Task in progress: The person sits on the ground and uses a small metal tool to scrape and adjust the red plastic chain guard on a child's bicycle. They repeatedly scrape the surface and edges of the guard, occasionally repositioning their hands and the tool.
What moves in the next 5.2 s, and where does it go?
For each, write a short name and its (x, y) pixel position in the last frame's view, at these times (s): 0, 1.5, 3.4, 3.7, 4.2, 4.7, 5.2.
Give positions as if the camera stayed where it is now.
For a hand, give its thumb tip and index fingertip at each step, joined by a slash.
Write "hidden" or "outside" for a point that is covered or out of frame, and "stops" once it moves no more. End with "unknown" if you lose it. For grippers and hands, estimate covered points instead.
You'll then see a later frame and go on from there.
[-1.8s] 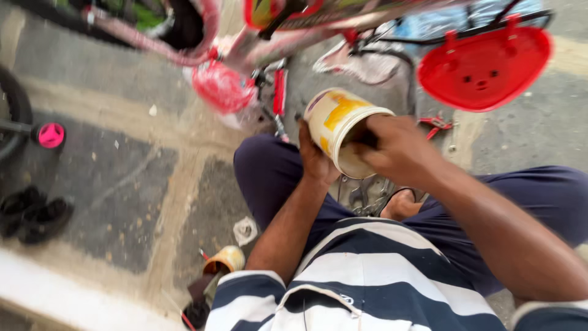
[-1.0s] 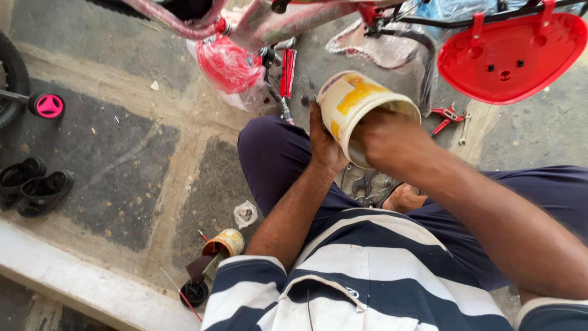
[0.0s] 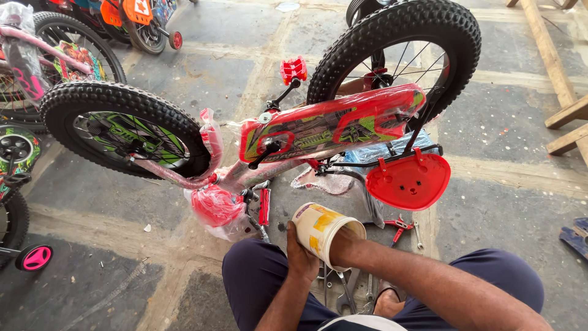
white plastic tub with yellow label: (328, 235) (342, 246) hidden hidden hidden hidden hidden
left hand: (287, 223)/(309, 212) (304, 234)/(321, 228) (301, 154)/(296, 134) (384, 109)/(378, 87) (385, 110)/(377, 96) (382, 114)/(377, 97) (378, 112)/(371, 95)
right hand: (323, 254)/(310, 244) (361, 231)/(362, 225) (372, 122)/(390, 130) (373, 121)/(413, 118) (368, 125)/(401, 107) (367, 125)/(398, 109) (368, 123)/(394, 107)

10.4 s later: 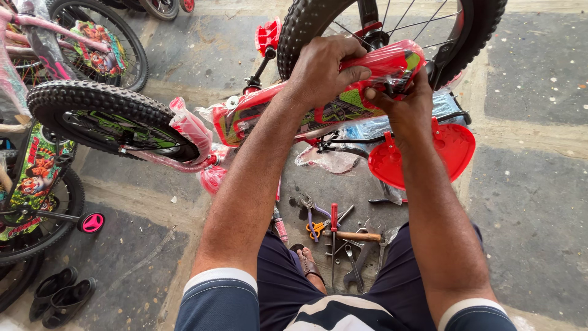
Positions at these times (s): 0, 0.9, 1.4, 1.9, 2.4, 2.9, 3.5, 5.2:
right hand: (367, 93)/(393, 64) (366, 86)/(395, 77) (368, 92)/(371, 83) (368, 91)/(369, 88) stops

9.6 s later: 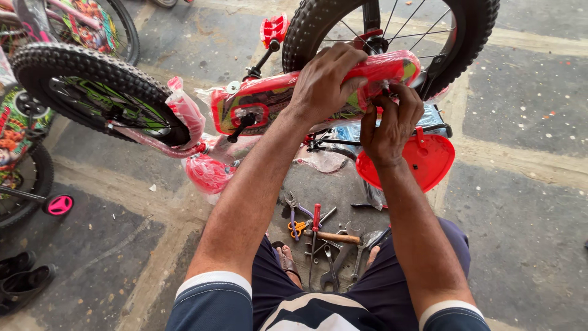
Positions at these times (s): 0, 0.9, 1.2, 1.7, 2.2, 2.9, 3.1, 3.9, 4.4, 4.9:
small metal spanner: hidden hidden hidden hidden hidden (333, 210) (338, 198) (380, 97) (375, 98) (369, 98)
left hand: (367, 79)/(363, 54) (364, 112)/(369, 101) (361, 110)/(359, 94) (305, 172)/(310, 187) (311, 195)/(311, 196) (314, 182)/(308, 177) (332, 147)/(323, 133) (375, 73)/(370, 48) (375, 77)/(363, 61) (375, 76)/(363, 61)
right hand: (372, 104)/(379, 96) (369, 107)/(378, 100) (371, 109)/(382, 108) (332, 206)/(338, 193) (329, 244)/(332, 241) (336, 217)/(338, 212) (345, 198)/(345, 197) (384, 114)/(387, 108) (376, 113)/(379, 107) (368, 114)/(372, 103)

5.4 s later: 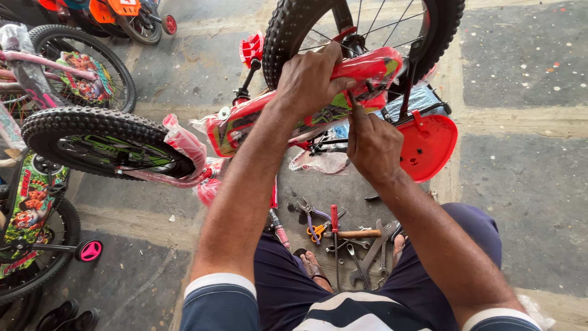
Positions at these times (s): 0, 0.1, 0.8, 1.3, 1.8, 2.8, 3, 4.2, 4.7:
left hand: (356, 84)/(334, 63) (354, 83)/(333, 63) (350, 82)/(331, 59) (350, 80)/(331, 60) (349, 81)/(331, 60) (350, 85)/(330, 60) (351, 81)/(329, 59) (347, 79)/(325, 58) (346, 76)/(323, 53)
right hand: (352, 117)/(357, 102) (353, 114)/(356, 103) (356, 118)/(356, 100) (345, 114)/(350, 103) (354, 111)/(354, 97) (361, 107)/(357, 99) (358, 110)/(358, 97) (353, 104)/(349, 94) (352, 106)/(349, 92)

